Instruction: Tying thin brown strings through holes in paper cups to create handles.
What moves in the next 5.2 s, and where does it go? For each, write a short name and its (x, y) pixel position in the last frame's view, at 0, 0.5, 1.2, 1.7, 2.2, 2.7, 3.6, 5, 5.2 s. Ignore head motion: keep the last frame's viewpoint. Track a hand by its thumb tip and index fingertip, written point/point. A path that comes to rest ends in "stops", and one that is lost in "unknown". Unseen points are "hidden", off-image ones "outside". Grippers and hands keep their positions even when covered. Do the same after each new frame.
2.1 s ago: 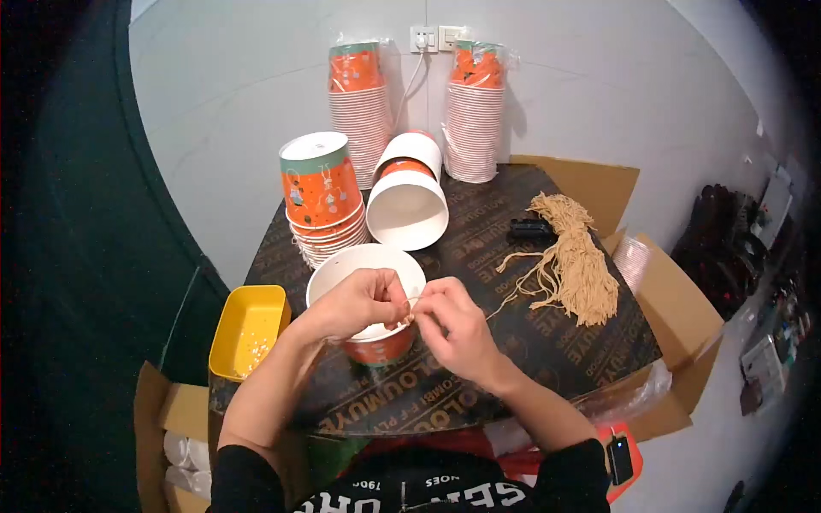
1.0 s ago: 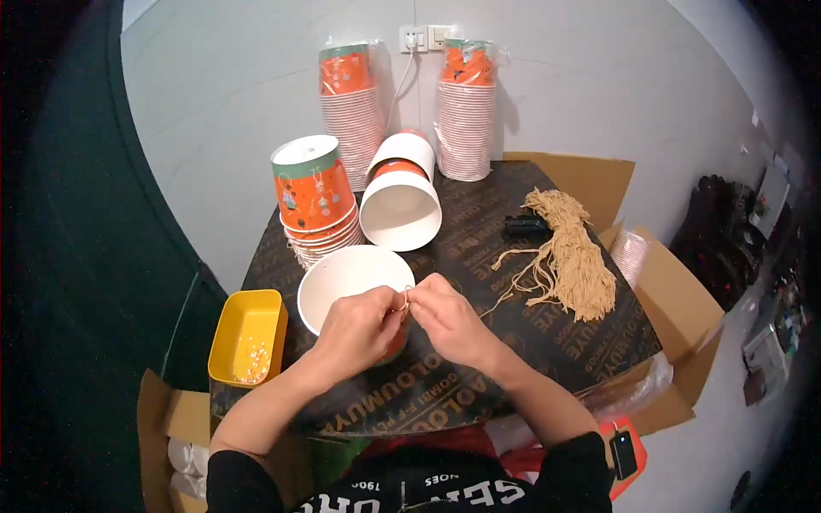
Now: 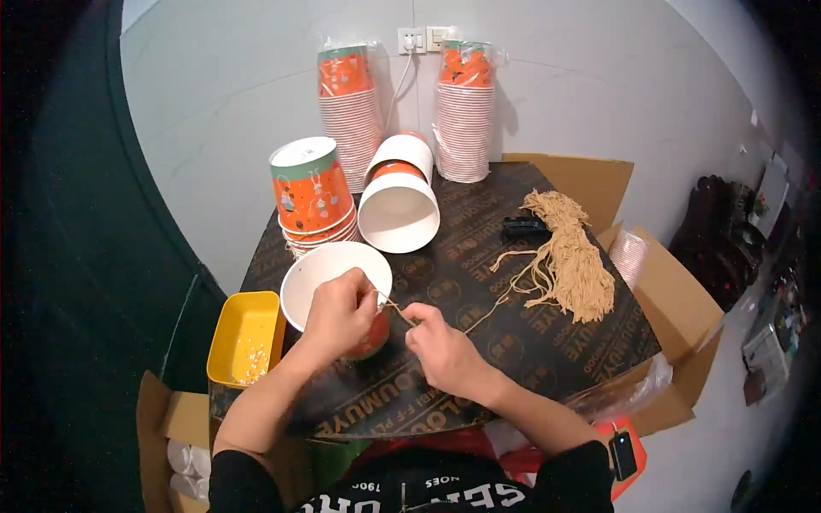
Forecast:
orange and green paper cup with white interior: (340, 298) (346, 297) (348, 295) (345, 297) (348, 299) (347, 298) (351, 297) (371, 327) (387, 340)
thin brown string: (405, 318) (401, 311) (393, 305) (393, 304) (391, 302) (391, 305) (392, 302) (425, 291) (431, 290)
left hand: (372, 294)/(366, 296) (380, 297)/(375, 299) (374, 290)/(369, 294) (371, 298)/(367, 295) (376, 308)/(375, 303) (382, 303)/(378, 302) (385, 306)/(382, 306) (299, 329)/(328, 308) (331, 370)/(343, 354)
right hand: (415, 343)/(414, 339) (409, 325)/(410, 307) (401, 316)/(402, 312) (400, 305)/(400, 308) (396, 298)/(396, 297) (394, 305)/(395, 299) (395, 302)/(389, 306) (425, 307)/(426, 312) (434, 305)/(432, 310)

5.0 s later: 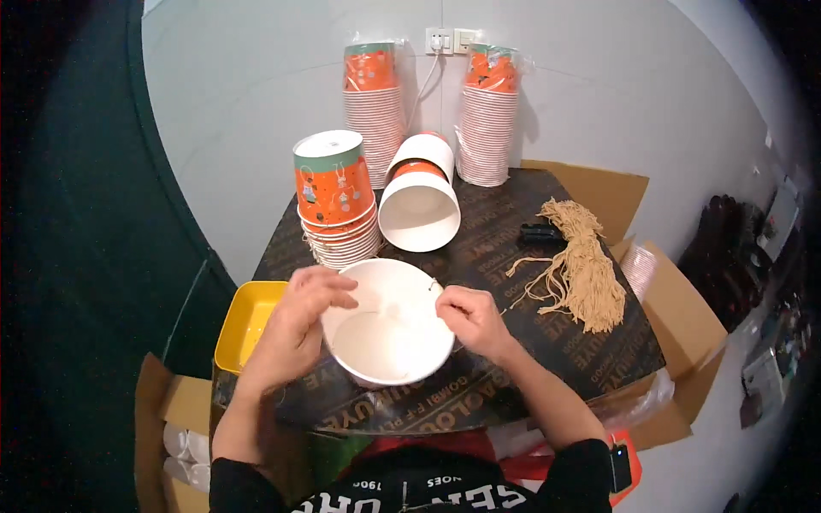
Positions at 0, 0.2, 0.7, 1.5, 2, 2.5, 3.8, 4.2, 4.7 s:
orange and green paper cup with white interior: (389, 324) (404, 338) (367, 298) (367, 331) (371, 334) (398, 324) (386, 252) stops
thin brown string: (444, 291) (449, 291) (432, 270) (437, 319) (445, 354) (473, 318) (433, 228) (425, 228) (426, 221)
left hand: (316, 322)/(348, 303) (346, 366)/(361, 350) (358, 343)/(358, 344) (412, 359)/(401, 336) (352, 420)/(317, 401) (338, 316)/(334, 290) (447, 275)/(439, 270) (417, 244)/(414, 247) (450, 277)/(442, 269)
right hand: (443, 307)/(444, 312) (451, 306)/(449, 311) (473, 283)/(459, 275) (472, 292)/(467, 288) (509, 319)/(503, 316) (497, 272)/(490, 273) (480, 212)/(476, 210) (454, 225)/(444, 230) (471, 209)/(465, 212)

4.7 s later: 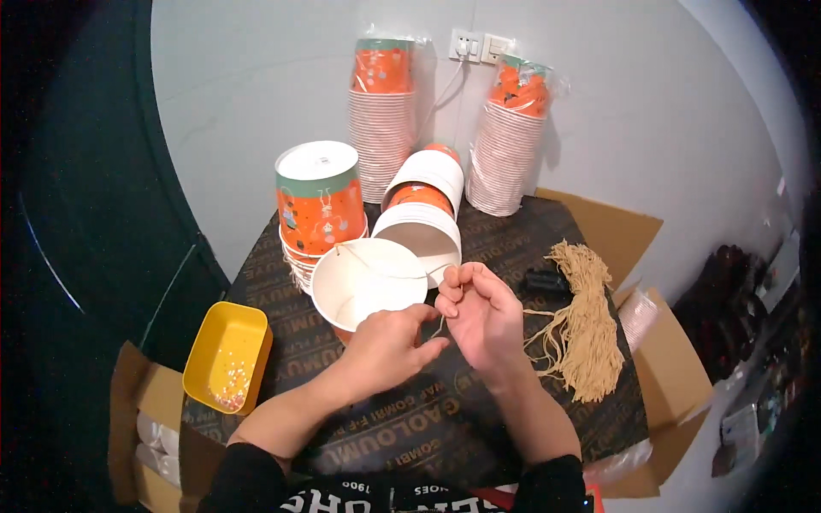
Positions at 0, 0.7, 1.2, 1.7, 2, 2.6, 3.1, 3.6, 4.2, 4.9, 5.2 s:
orange and green paper cup with white interior: (371, 298) (367, 295) (370, 296) (371, 296) (371, 296) (370, 300) (365, 305) (367, 305) (369, 306) (346, 312) (347, 313)
thin brown string: (419, 276) (397, 285) (406, 307) (406, 311) (411, 308) (407, 295) (400, 296) (402, 295) (405, 297) (400, 304) (397, 297)
left hand: (439, 342)/(431, 328) (401, 326)/(395, 330) (402, 326)/(396, 328) (399, 316)/(395, 323) (395, 309)/(390, 314) (371, 318)/(367, 311) (369, 311)/(364, 307) (373, 313)/(367, 310) (374, 316)/(370, 315) (391, 339)/(382, 335) (389, 316)/(389, 309)
right hand: (475, 272)/(468, 276) (438, 299)/(422, 290) (414, 315)/(408, 306) (418, 308)/(414, 311) (436, 295)/(436, 296) (427, 312)/(431, 309) (424, 315)/(428, 312) (423, 313)/(428, 312) (421, 315)/(425, 313) (407, 320)/(411, 315) (406, 320)/(409, 314)

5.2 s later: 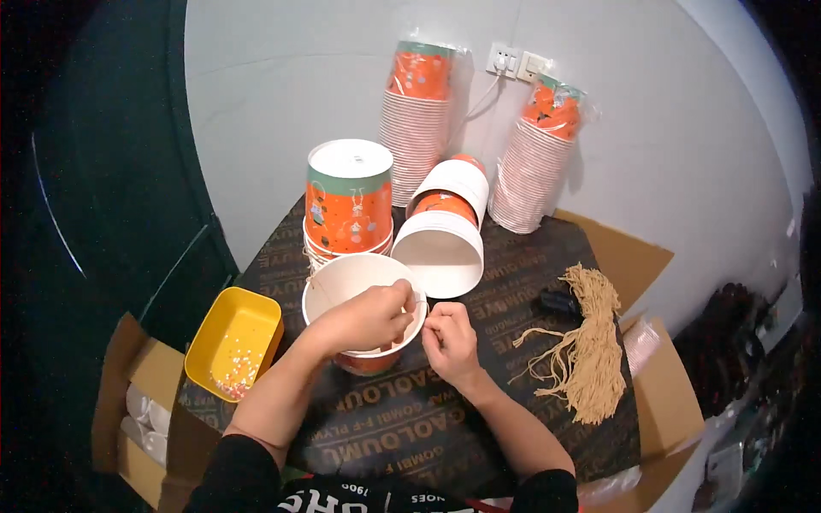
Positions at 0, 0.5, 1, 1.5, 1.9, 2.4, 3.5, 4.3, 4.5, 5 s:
orange and green paper cup with white interior: (366, 313) (366, 313) (365, 315) (366, 313) (363, 313) (361, 315) (395, 322) stops
thin brown string: (417, 303) (416, 309) (414, 321) (414, 316) (413, 318) (411, 325) (439, 336) (434, 333) (438, 330) (436, 325)
left hand: (408, 321)/(408, 314) (408, 320)/(407, 308) (409, 329)/(412, 327) (399, 319)/(394, 319) (402, 317)/(393, 319) (407, 322)/(403, 318) (426, 349)/(420, 349) (430, 347)/(432, 345) (425, 347)/(430, 341) (425, 333)/(421, 332)
right hand: (422, 326)/(428, 321) (427, 325)/(430, 323) (423, 328)/(427, 322) (439, 316)/(443, 312) (427, 314)/(429, 306) (433, 309)/(428, 307) (452, 327)/(452, 327) (456, 317)/(452, 303) (464, 308)/(462, 312) (454, 322)/(458, 328)

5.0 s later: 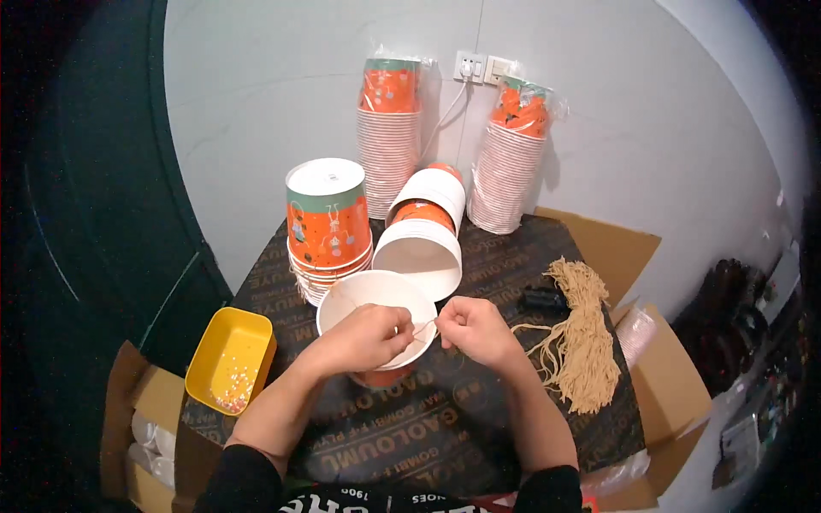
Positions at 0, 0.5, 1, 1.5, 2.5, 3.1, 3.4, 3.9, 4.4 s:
left hand: (409, 336)/(406, 335) (417, 334)/(410, 339) (423, 333)/(424, 337) (426, 337)/(420, 340) (415, 331)/(410, 329) (421, 336)/(414, 334) (416, 333)/(412, 331) (417, 337)/(412, 332) (415, 329)/(410, 320)
right hand: (437, 324)/(442, 330) (432, 329)/(433, 331) (433, 319)/(433, 322) (430, 319)/(426, 314) (435, 326)/(438, 322) (432, 331)/(435, 330) (429, 336)/(431, 334) (431, 328)/(429, 324) (428, 331)/(424, 323)

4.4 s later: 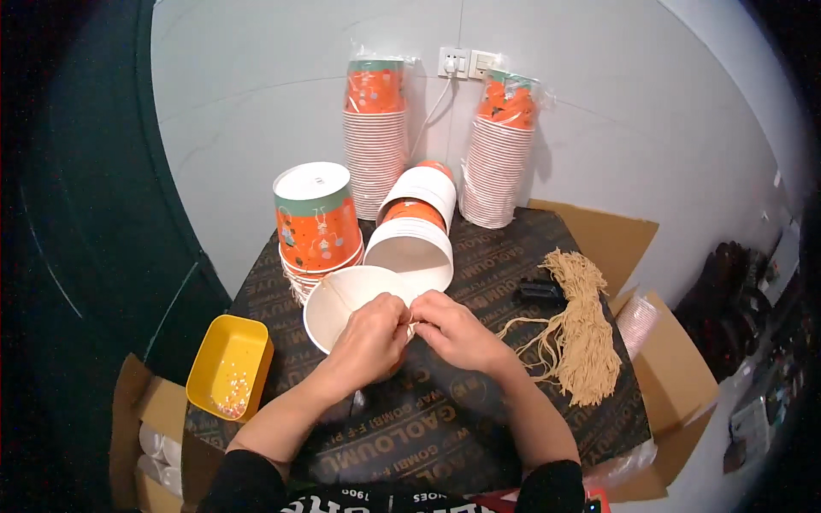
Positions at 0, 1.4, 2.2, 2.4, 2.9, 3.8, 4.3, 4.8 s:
orange and green paper cup with white interior: (362, 322) (360, 320) (359, 325) (358, 327) (364, 334) (370, 342) stops
thin brown string: (409, 326) (399, 327) (396, 329) (393, 335) (410, 356) (372, 330) stops
left hand: (406, 327)/(400, 318) (390, 321)/(386, 321) (390, 330)/(385, 329) (388, 329)/(383, 328) (400, 352)/(394, 350) (401, 372)/(399, 368) stops
right hand: (420, 328)/(415, 321) (422, 335)/(422, 332) (405, 324)/(400, 324) (406, 329)/(403, 329) (417, 352)/(419, 352) (418, 365)/(421, 363) (415, 364)/(419, 364) (413, 373)/(415, 366)

